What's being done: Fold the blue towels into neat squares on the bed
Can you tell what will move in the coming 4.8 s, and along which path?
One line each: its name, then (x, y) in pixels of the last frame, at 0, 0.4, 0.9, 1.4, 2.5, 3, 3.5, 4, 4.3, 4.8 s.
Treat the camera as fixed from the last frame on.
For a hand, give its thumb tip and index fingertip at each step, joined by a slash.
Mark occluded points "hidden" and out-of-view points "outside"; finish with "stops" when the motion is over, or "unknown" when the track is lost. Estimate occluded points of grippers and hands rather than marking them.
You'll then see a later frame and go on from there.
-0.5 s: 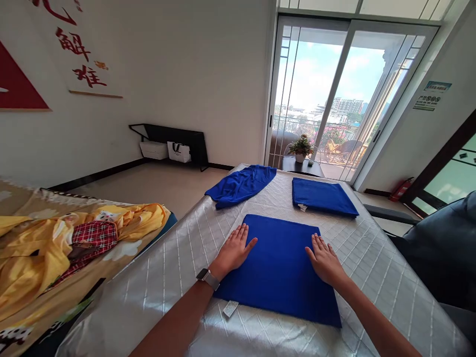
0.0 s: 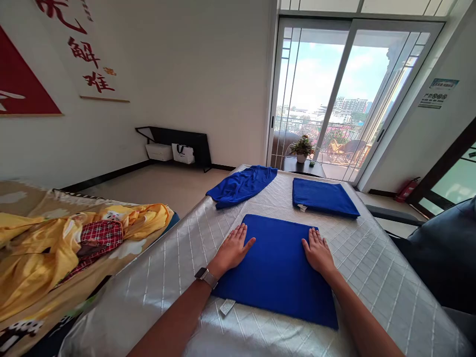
left hand: (254, 240)/(246, 226) (300, 256)/(295, 235) (292, 240)/(286, 226) (255, 226)/(249, 216) (256, 227)/(250, 216) (283, 231)/(278, 218) (311, 236)/(307, 225) (263, 220)/(258, 212) stops

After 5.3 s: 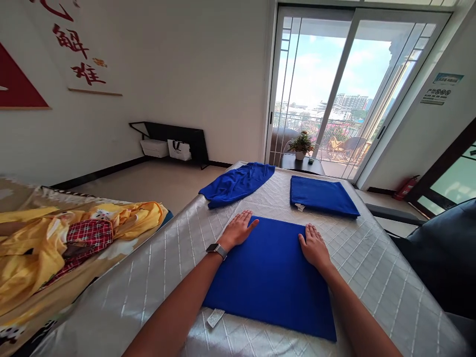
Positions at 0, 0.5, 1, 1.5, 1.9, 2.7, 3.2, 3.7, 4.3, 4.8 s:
left hand: (257, 222)/(254, 213) (258, 223)/(254, 213) (307, 238)/(302, 221) (301, 241)/(295, 225) (258, 227)/(250, 215) (256, 227)/(248, 216) (256, 227)/(248, 216) (256, 227)/(248, 215) (293, 245)/(290, 226) (299, 264)/(296, 241)

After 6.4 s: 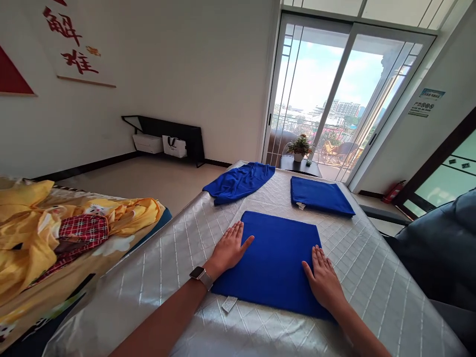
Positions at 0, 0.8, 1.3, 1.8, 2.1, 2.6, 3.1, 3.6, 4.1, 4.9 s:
left hand: (253, 239)/(244, 223) (327, 286)/(322, 255) (279, 267)/(275, 243) (253, 261)/(246, 237) (253, 261)/(246, 237) unknown
right hand: (304, 263)/(313, 248) (309, 268)/(310, 251) (305, 263)/(313, 248) (304, 264)/(313, 249) (304, 264)/(313, 249) (307, 276)/(314, 258) (305, 285)/(315, 265) (311, 291)/(312, 269) (307, 288)/(314, 267) (308, 294)/(316, 271)

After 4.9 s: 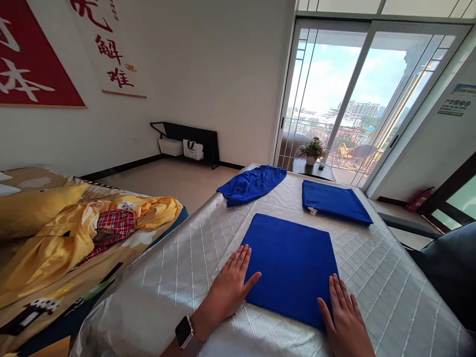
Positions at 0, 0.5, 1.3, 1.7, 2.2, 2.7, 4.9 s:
left hand: (258, 276)/(252, 249) (257, 276)/(252, 248) (311, 325)/(308, 283) (251, 282)/(245, 254) (254, 282)/(249, 258) (243, 284)/(248, 281) (261, 300)/(253, 284)
right hand: (319, 304)/(328, 280) (316, 308)/(325, 286) (315, 310)/(323, 287) (315, 309)/(323, 286) (316, 310)/(325, 287) (318, 314)/(316, 298) unknown

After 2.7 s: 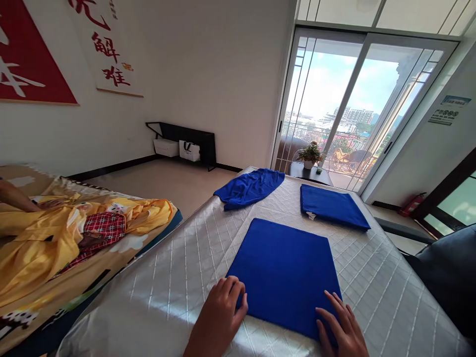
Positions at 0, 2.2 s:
left hand: (242, 294)/(247, 292) (260, 311)/(252, 295)

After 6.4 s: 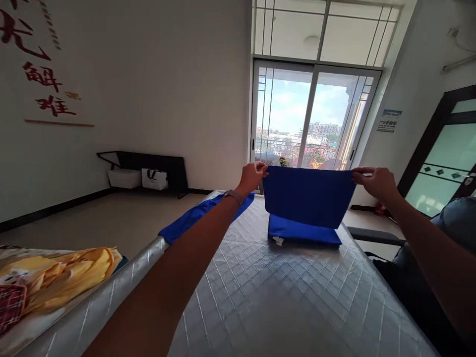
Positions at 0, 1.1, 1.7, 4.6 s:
folded blue towel with white tag: (307, 196) (300, 218) stops
crumpled blue towel: (198, 217) (198, 217) (198, 217) (241, 252)
right hand: (351, 174)/(351, 174) (335, 241)/(335, 238) (321, 245)/(319, 234) (247, 239)/(243, 245)

